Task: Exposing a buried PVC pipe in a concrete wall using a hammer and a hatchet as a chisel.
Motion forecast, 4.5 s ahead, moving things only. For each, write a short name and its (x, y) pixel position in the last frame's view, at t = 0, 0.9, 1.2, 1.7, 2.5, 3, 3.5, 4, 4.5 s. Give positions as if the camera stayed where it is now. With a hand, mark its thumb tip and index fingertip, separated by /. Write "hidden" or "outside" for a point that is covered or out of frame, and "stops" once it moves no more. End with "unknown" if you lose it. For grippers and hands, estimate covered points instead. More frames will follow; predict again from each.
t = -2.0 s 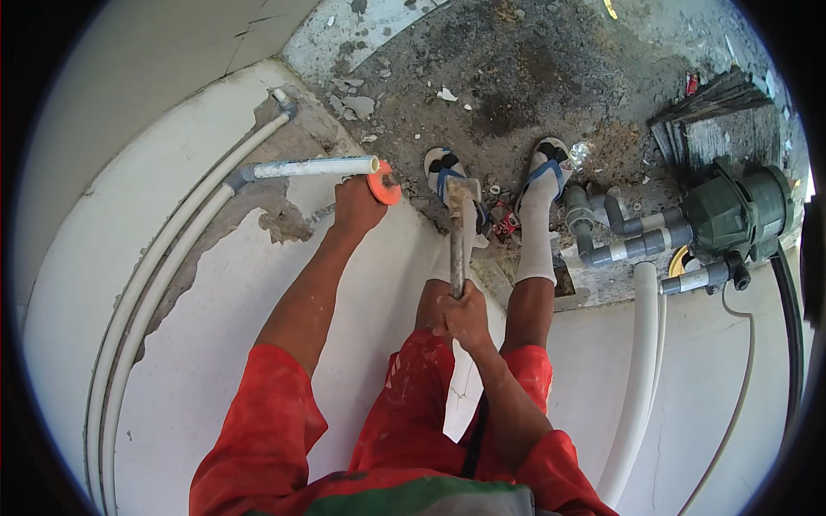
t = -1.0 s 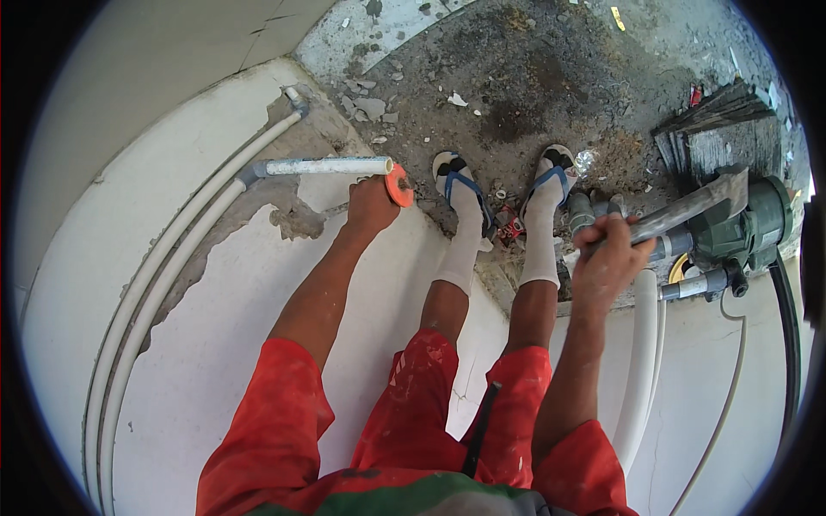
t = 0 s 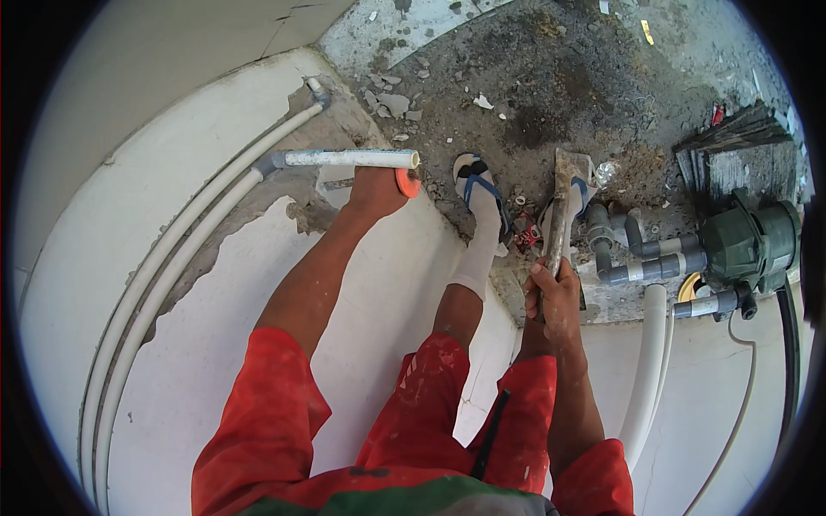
metal chisel with orange hand guard: (403, 181) (402, 164) (409, 162) (401, 166) (413, 181) (411, 178) (412, 172) (428, 209) (412, 168)
metal-handled hatchet hammer: (560, 222) (474, 226) (719, 251) (677, 234) (624, 229) (463, 231) (502, 222) (537, 223) (585, 200)
left hand: (417, 176)/(413, 161) (413, 164)/(408, 156) (418, 164)/(411, 156) (413, 168)/(405, 160) (430, 180)/(423, 170) (426, 176)/(419, 169) (417, 172)/(411, 165) (429, 209)/(422, 205) (420, 169)/(413, 157)
right hand: (538, 260)/(540, 260) (463, 270)/(473, 277) (667, 224)/(667, 230) (615, 242)/(615, 247) (594, 260)/(590, 273) (466, 285)/(479, 285) (486, 275)/(497, 276) (520, 276)/(530, 282) (560, 244)/(563, 250)

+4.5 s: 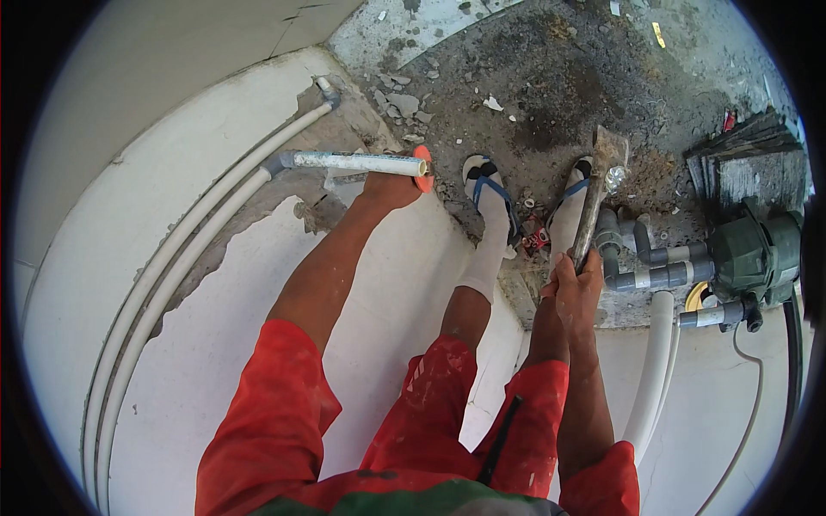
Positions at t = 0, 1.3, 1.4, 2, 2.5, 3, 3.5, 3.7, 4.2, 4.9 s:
metal chisel with orange hand guard: (418, 170) (469, 277) (442, 274) (437, 244) (418, 210) (412, 210) (409, 212) (419, 219) stops
metal-handled hatchet hammer: (591, 206) (584, 282) (561, 259) (553, 297) (580, 292) (563, 282) (551, 275) (658, 329) (677, 327) (458, 286)
left hand: (426, 172)/(420, 159) (473, 283)/(472, 264) (442, 278)/(441, 261) (440, 249)/(433, 235) (424, 212)/(418, 202) (413, 212)/(407, 203) (413, 216)/(409, 205) (420, 221)/(417, 210) (416, 223)/(411, 212) (424, 222)/(419, 213)
right hand: (564, 250)/(568, 257) (541, 325)/(549, 318) (538, 308)/(545, 286) (536, 320)/(536, 326) (555, 314)/(549, 319) (529, 320)/(537, 320) (519, 318)/(529, 315) (579, 312)/(589, 310) (610, 323)/(609, 320) (473, 315)/(477, 319)

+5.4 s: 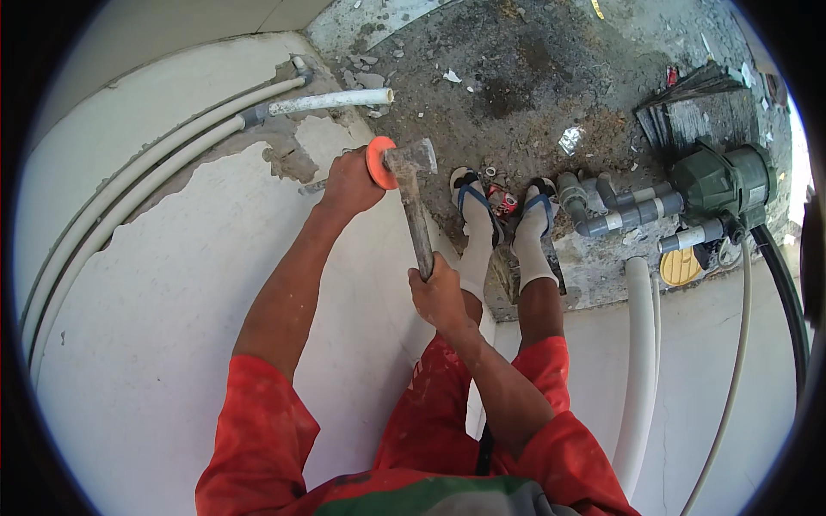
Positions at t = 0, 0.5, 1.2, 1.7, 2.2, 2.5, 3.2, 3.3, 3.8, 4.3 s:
metal chisel with orange hand guard: (378, 164) (378, 171) (364, 168) (364, 163) (378, 160) (358, 167) (370, 165) (360, 172) stops
metal-handled hatchet hammer: (414, 213) (432, 210) (615, 161) (634, 209) (515, 199) (571, 174) (600, 132) (625, 151) (559, 176) (623, 196)
left hand: (387, 167)/(384, 155) (381, 170)/(378, 158) (372, 173)/(367, 161) (370, 168)/(367, 156) (373, 170)/(370, 156) (360, 173)/(358, 158) (374, 172)/(371, 158) (364, 175)/(360, 163) (367, 176)/(360, 163) (371, 177)/(365, 165)
right hand: (443, 246)/(451, 257) (426, 256)/(443, 261) (507, 204)/(517, 214) (488, 215)/(499, 226) (449, 238)/(462, 243) (483, 227)/(499, 234) (563, 147)/(562, 156) (579, 148)/(574, 163) (500, 196)/(509, 224) (555, 187)/(548, 223)

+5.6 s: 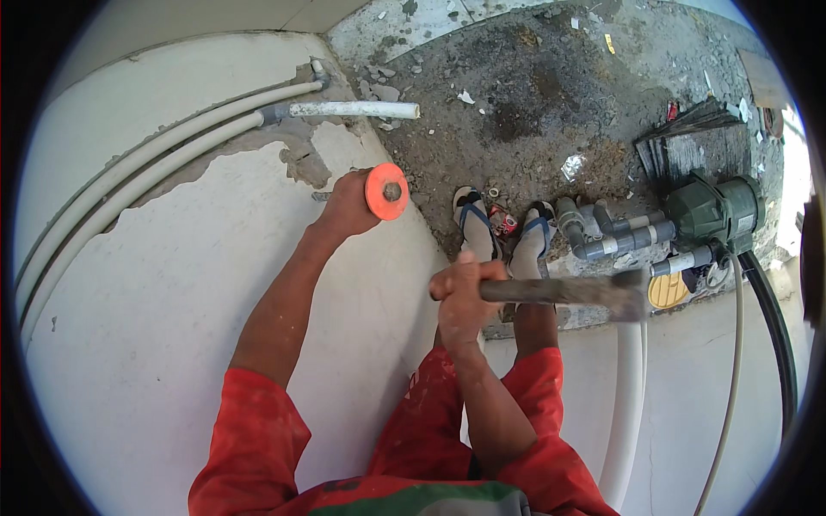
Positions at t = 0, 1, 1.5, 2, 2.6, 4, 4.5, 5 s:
metal chisel with orange hand guard: (385, 192) (359, 201) (377, 196) (369, 199) (363, 205) (402, 235) (405, 190) (410, 186)
metal-handled hatchet hammer: (549, 292) (497, 242) (406, 242) (378, 272) (556, 220) (523, 252) (516, 242) (449, 237)
left hand: (383, 195)/(383, 179) (363, 203)/(364, 183) (388, 200)/(390, 178) (369, 207)/(373, 185) (366, 210)/(367, 188) (402, 240)/(404, 223) (410, 195)/(401, 191) (414, 193)/(408, 188)
right hand: (443, 266)/(444, 275) (433, 277)/(439, 297) (411, 279)/(419, 288) (410, 315)/(426, 319) (488, 256)/(495, 268) (504, 271)/(503, 268) (498, 262)/(504, 267) (451, 251)/(462, 254)

